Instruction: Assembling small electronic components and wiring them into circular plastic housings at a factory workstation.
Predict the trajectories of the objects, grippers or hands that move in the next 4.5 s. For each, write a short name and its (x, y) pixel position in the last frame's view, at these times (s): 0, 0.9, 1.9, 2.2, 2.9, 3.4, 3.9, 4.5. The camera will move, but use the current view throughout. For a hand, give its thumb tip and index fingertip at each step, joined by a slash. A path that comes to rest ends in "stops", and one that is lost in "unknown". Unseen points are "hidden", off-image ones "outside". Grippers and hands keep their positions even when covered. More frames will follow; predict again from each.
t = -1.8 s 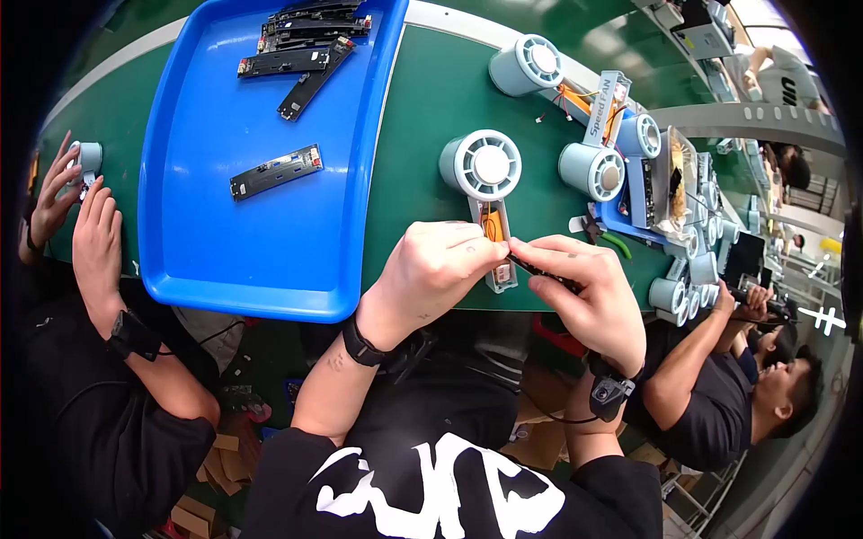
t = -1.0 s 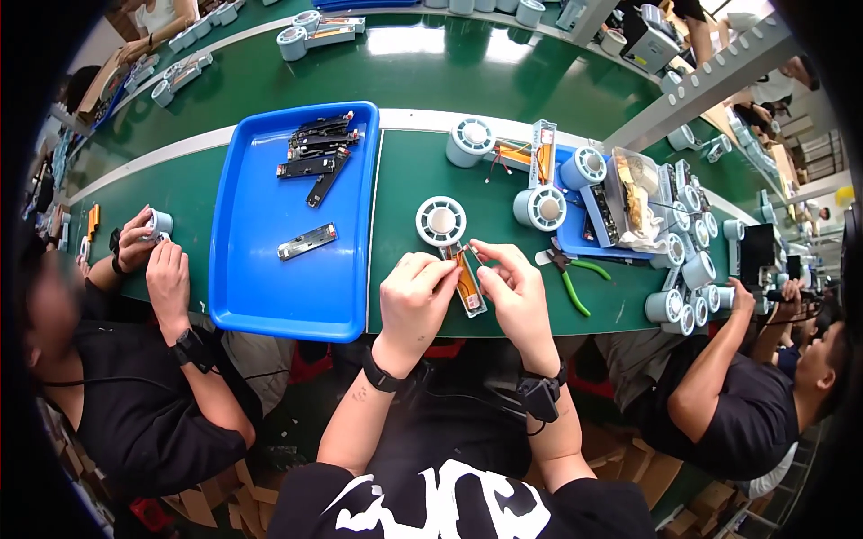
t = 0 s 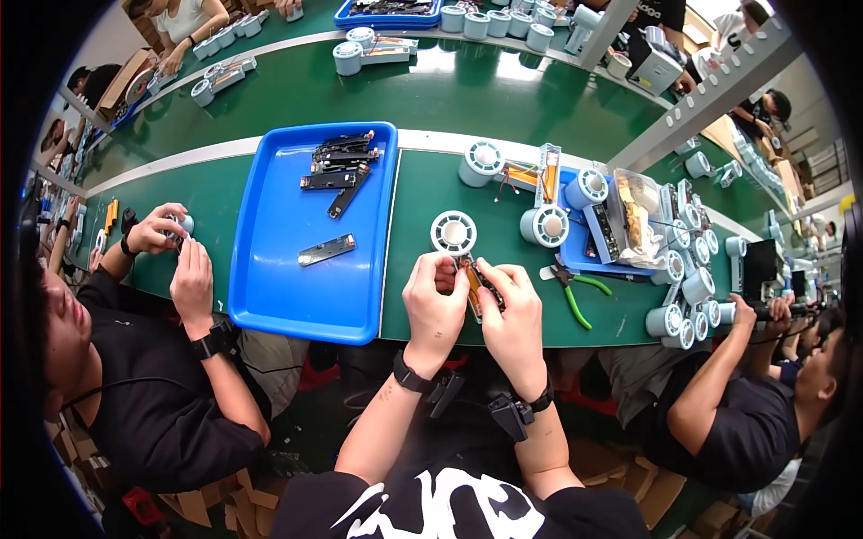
black circuit board strip: (488, 286) (489, 278) (488, 277) (478, 281) (476, 280) (485, 284) (478, 279) (474, 274)
left hand: (464, 269)/(454, 259) (456, 257)/(440, 252) (461, 252)/(439, 238) (458, 256)/(444, 245) (462, 274)/(464, 260) (460, 275)/(472, 255) (451, 280)/(451, 265) (452, 280)/(452, 266)

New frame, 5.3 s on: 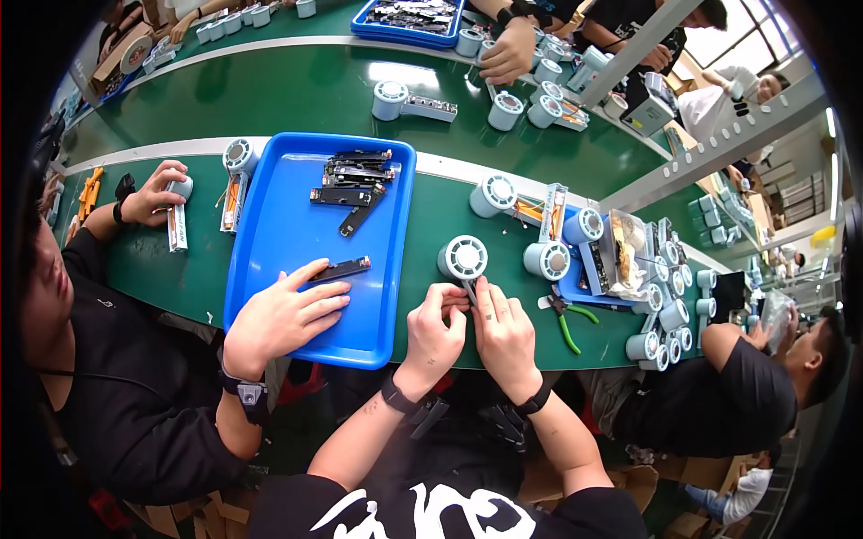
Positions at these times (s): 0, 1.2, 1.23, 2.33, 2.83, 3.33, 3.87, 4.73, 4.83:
light blue handheld fan housing: (467, 271) (308, 104) (311, 98) (412, 92) stops
black circuit board strip: (473, 290) hidden hidden (526, 141) stops
light blue handheld fan housing: hidden hidden hidden (441, 191) (470, 291) (478, 285) stops
left hand: (455, 306)/(458, 293) (456, 300)/(461, 292) (454, 300)/(461, 294) (449, 305)/(464, 303) (384, 306)/(395, 296) outside outside (409, 343)/(417, 335) (367, 276)/(371, 260)
right hand: (479, 312)/(483, 280) (338, 129)/(332, 114) (339, 121)/(332, 105) (430, 185)/(437, 157) (467, 286)/(464, 247) (498, 401)/(498, 383) (513, 396)/(514, 381) (503, 356)/(504, 341) (503, 349)/(505, 334)

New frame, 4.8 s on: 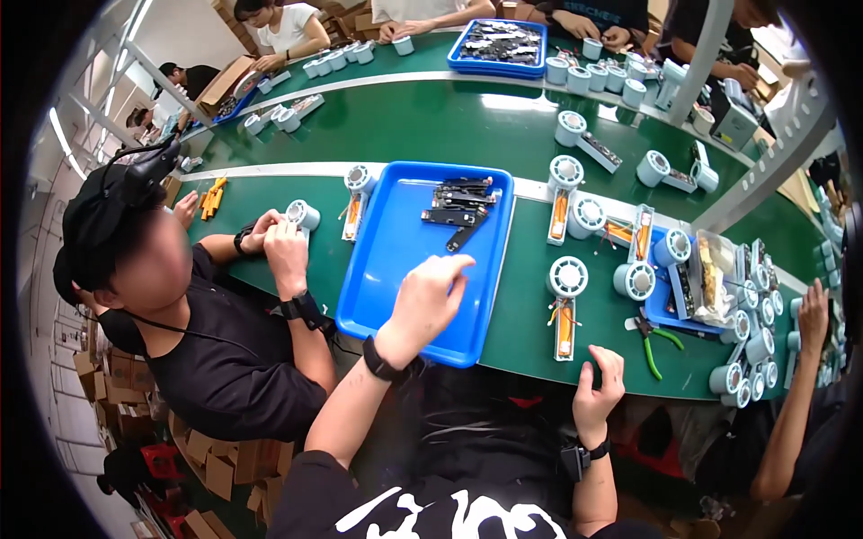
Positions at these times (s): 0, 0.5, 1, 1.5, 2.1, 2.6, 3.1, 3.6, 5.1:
black circuit board strip: (465, 232) (463, 240) (520, 400) (504, 385) (530, 324) stops
left hand: (468, 282)/(473, 267) (459, 253)/(451, 249) (501, 411)/(515, 404) (512, 397)/(509, 351) (531, 331)/(532, 299) (532, 328)/(536, 301) (535, 335)/(533, 305) (539, 336)/(541, 307) (542, 332)/(540, 306)
right hand: (589, 365)/(593, 349) (595, 362)/(600, 344) (536, 402)/(535, 382) (542, 354)/(544, 340) (554, 312)/(553, 299) (552, 314)/(554, 308) (550, 320)/(548, 305) (556, 322)/(551, 309) (577, 319)/(579, 305)

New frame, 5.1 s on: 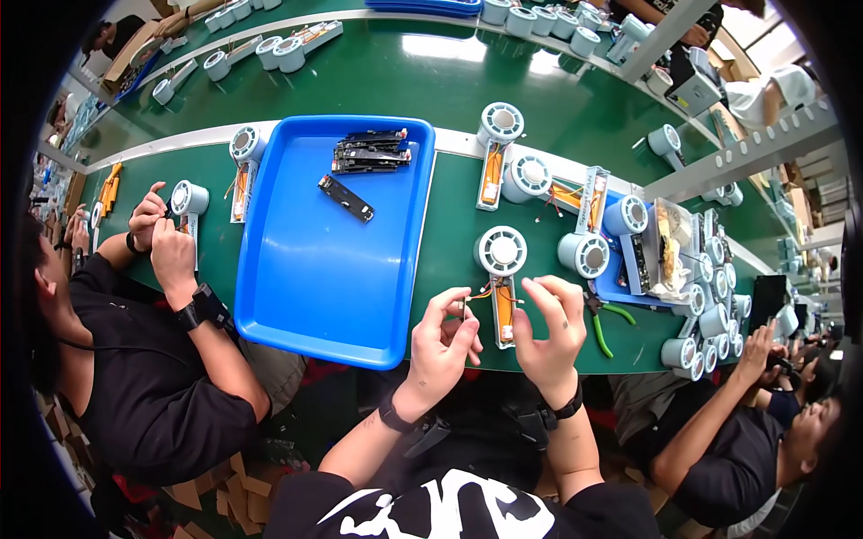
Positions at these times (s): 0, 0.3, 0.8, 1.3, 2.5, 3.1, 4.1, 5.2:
black circuit board strip: (464, 313) (484, 331) (505, 339) (544, 293) (536, 313) (529, 314) (531, 320) (538, 318)
left hand: (474, 321)/(469, 289) (481, 313)/(480, 285) (498, 320)/(520, 289) (493, 308)/(506, 294) (511, 314)/(521, 296) (512, 310)/(516, 299) (513, 317)/(513, 312) (520, 320)/(522, 312)
right hand: (515, 305)/(519, 293) (505, 318)/(506, 304) (502, 340)/(504, 307) (537, 307)/(522, 279) (530, 322)/(528, 289) (522, 325)/(526, 290) (532, 330)/(521, 294) (537, 326)/(529, 292)

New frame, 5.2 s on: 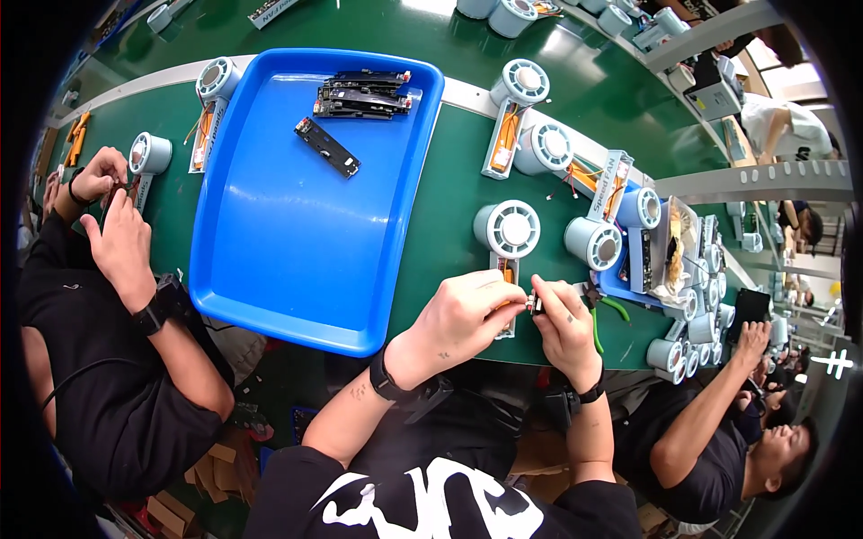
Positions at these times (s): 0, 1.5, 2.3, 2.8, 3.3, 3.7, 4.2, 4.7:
black circuit board strip: (535, 305) (528, 310) (550, 282) (532, 301) stops
left hand: (516, 306)/(521, 298) (514, 307)/(510, 297) (493, 272)/(506, 261) (511, 293)/(517, 286) (514, 297)/(511, 291) (517, 296)/(513, 289) stops
right hand: (531, 312)/(530, 276) (523, 322)/(515, 282) (552, 279)/(548, 242) (520, 309)/(534, 278) stops

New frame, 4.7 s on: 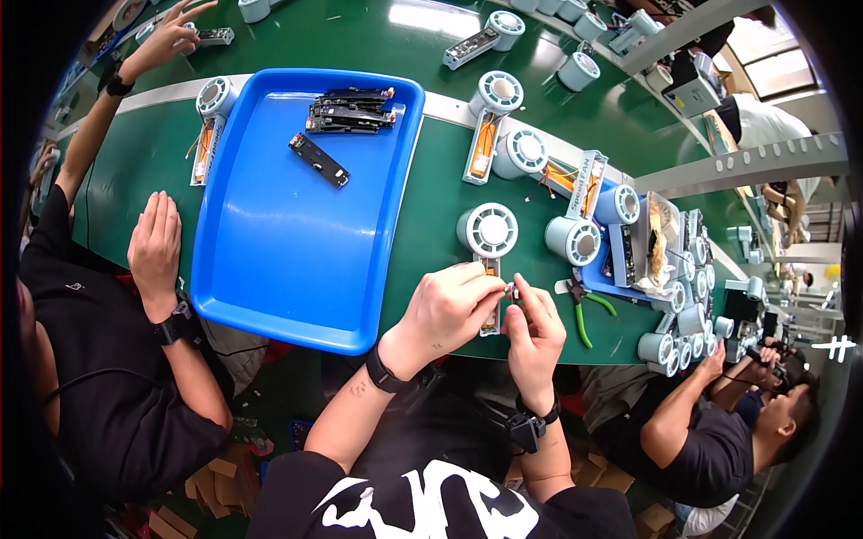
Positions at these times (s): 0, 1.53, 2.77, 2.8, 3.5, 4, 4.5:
black circuit board strip: (515, 295) (506, 293) (502, 268) (503, 266) (501, 267) (500, 286) (496, 279)
left hand: (498, 293)/(500, 285) (494, 291)/(494, 285) (482, 276)/(486, 260) (481, 274)/(485, 259) (473, 266)/(474, 259) (473, 270)/(469, 263) (460, 277)/(467, 248)
right hand: (509, 308)/(513, 277) (506, 306)/(505, 275) (505, 278)/(498, 253) (505, 275)/(497, 251) (497, 274)/(503, 252) (497, 281)/(503, 259) (487, 273)/(494, 254)

